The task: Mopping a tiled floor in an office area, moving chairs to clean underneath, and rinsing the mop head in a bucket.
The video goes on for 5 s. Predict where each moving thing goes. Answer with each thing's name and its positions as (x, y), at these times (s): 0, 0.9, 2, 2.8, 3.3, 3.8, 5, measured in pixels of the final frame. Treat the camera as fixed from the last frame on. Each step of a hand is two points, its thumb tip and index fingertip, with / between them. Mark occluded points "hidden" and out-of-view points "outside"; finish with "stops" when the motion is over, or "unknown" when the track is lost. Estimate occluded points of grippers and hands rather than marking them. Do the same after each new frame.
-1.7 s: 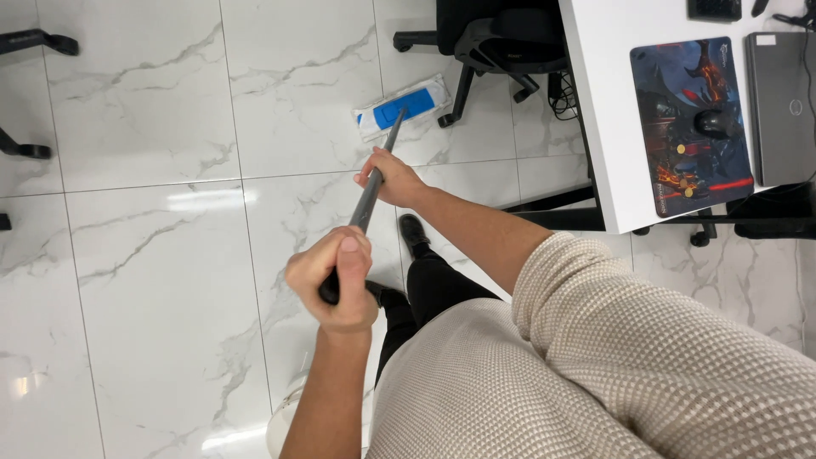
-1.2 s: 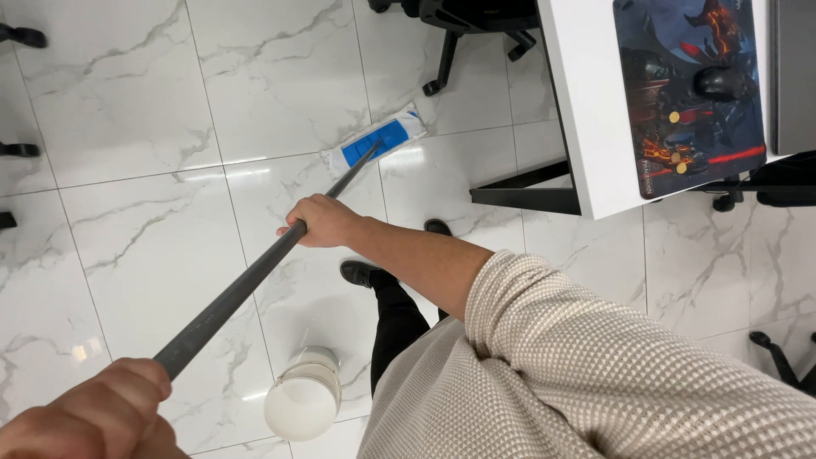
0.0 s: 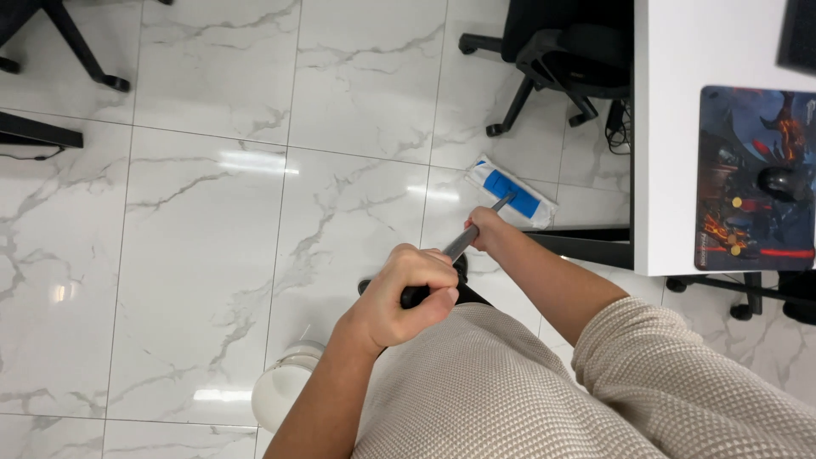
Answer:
grey-handled mop with blue frame: (467, 237) (151, 102) (3, 241) (395, 259) (399, 287) (265, 304) (335, 291)
white cloth mop pad: (511, 194) outside (123, 116) (475, 201) (471, 231) (343, 211) (385, 222)
left hand: (454, 293)/(416, 315) (42, 204)/(7, 202) outside (306, 280)/(315, 314) (352, 398)/(313, 414) (142, 434)/(100, 440) (225, 435)/(204, 443)
right hand: (471, 219)/(471, 223) (215, 104)/(207, 100) (6, 215)/(30, 230) (419, 233)/(418, 239) (409, 261)/(422, 256) (273, 277)/(279, 275) (367, 258)/(373, 250)

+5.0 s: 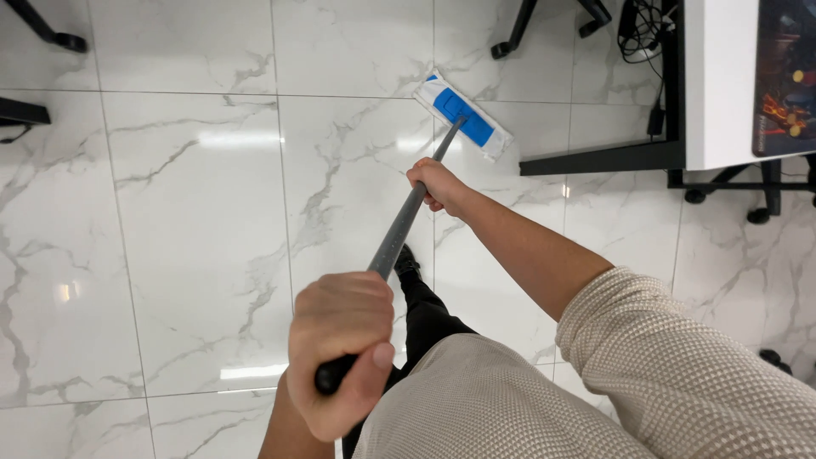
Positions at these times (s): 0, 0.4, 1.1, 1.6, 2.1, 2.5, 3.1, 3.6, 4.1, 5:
grey-handled mop with blue frame: (411, 208) (137, 299) (71, 363) (273, 341) (449, 415) (470, 450) (600, 342) (743, 312) (758, 339) outside
white cloth mop pad: (463, 116) (100, 185) (91, 231) (395, 246) (560, 357) (575, 402) (721, 292) outside outside outside
left hand: (388, 344)/(347, 365) outside unknown
right hand: (416, 185)/(421, 176) (196, 250)/(194, 235) (52, 348)/(76, 347) (272, 304)/(282, 297) (428, 328)/(443, 336) (448, 353)/(462, 362) (570, 296)/(571, 306) (692, 273)/(700, 281) (690, 288)/(693, 293) (497, 404)/(501, 393)

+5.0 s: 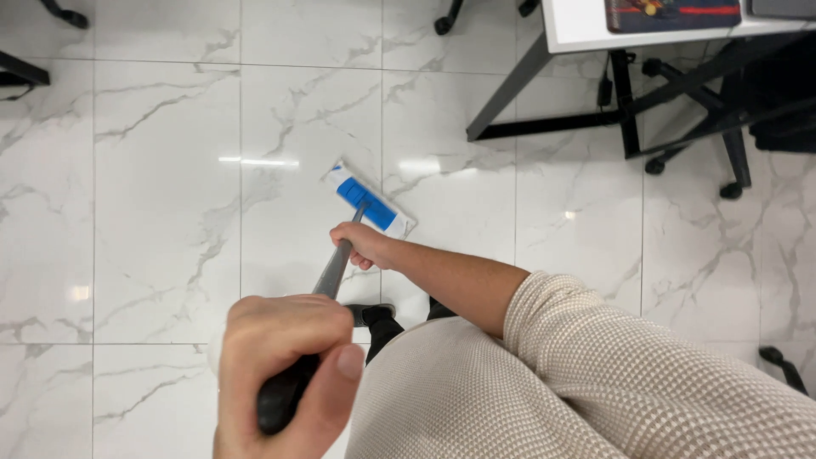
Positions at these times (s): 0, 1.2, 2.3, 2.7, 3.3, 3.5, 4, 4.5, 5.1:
grey-handled mop with blue frame: (342, 255) outside outside outside outside outside outside outside outside
white cloth mop pad: (367, 204) (237, 264) outside outside outside outside outside outside outside
left hand: (357, 338)/(298, 384) outside outside outside outside outside outside outside (175, 444)/(175, 456)
right hand: (339, 244)/(348, 237) (70, 310)/(112, 308) outside outside outside outside outside outside (110, 452)/(97, 448)

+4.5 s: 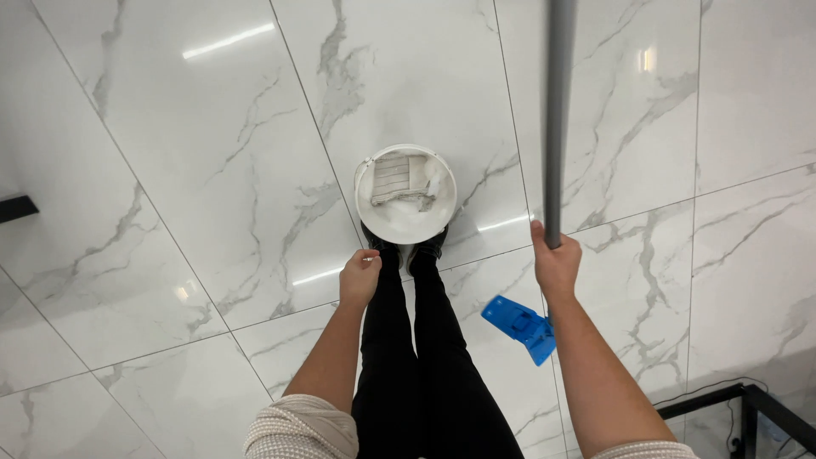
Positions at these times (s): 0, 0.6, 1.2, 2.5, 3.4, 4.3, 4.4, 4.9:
grey-handled mop with blue frame: (553, 185) (453, 156) (432, 139) (411, 128) stops
white cloth mop pad: (403, 180) (403, 180) (400, 172) (404, 186) (397, 198) (398, 201) (411, 197) (411, 199)
left hand: (378, 259)/(378, 256) (394, 209)/(393, 182) (396, 190)/(395, 181) (383, 200)/(382, 209) (408, 195)/(413, 203) (385, 197)/(385, 202) (385, 197)/(386, 207) (428, 200)/(426, 206)
right hand: (536, 224)/(540, 256) (467, 183)/(480, 198) (439, 151)/(444, 152) (419, 200)/(425, 195) (401, 223)/(407, 218) (416, 216)/(415, 215) (418, 206)/(423, 211) (421, 216)/(420, 218)

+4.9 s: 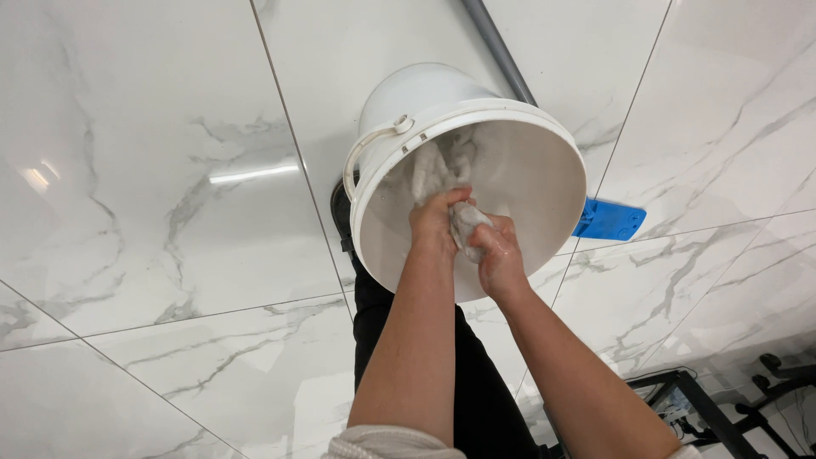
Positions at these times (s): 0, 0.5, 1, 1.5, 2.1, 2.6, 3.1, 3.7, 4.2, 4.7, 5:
grey-handled mop with blue frame: (501, 54) (501, 54) (501, 54) (501, 54) (501, 54) (501, 54) (501, 54) (501, 54) (473, 10) outside hidden
white cloth mop pad: (455, 204) (450, 169) (435, 210) (475, 201) (467, 195) (479, 212) (480, 214) (457, 235) (432, 235) outside hidden
left hand: (471, 195)/(458, 197) (416, 127)/(393, 132) (456, 169)/(411, 182) (436, 167)/(439, 172) (498, 195)/(485, 196) (509, 213)/(521, 220) (510, 223)/(525, 218) (464, 225)/(466, 197) (375, 216)/(379, 219) outside unknown
right hand: (468, 241)/(465, 243) (472, 189)/(479, 195) (420, 257)/(434, 251) (526, 189)/(502, 166) (450, 172)/(439, 179) (468, 189)/(456, 195) (464, 194)/(451, 201) (471, 192)/(460, 194) (491, 37)/(497, 47) (747, 211)/(737, 253) unknown

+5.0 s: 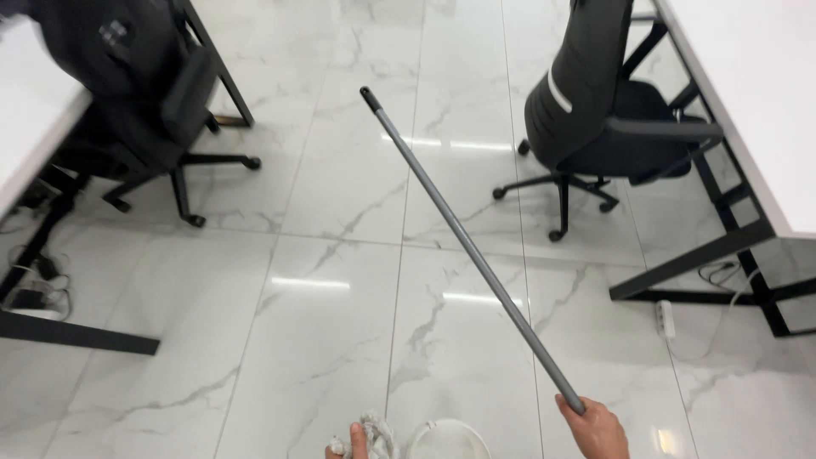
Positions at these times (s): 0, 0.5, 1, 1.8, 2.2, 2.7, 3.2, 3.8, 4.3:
grey-handled mop with blue frame: (491, 280) (611, 299) (315, 326) outside outside outside outside outside outside
white cloth mop pad: (367, 439) outside outside outside outside outside outside hidden hidden
left hand: (340, 400)/(325, 435) outside outside outside outside outside outside unknown
right hand: (556, 394)/(574, 424) (526, 309)/(565, 364) (294, 293)/(286, 334) outside outside outside outside outside outside

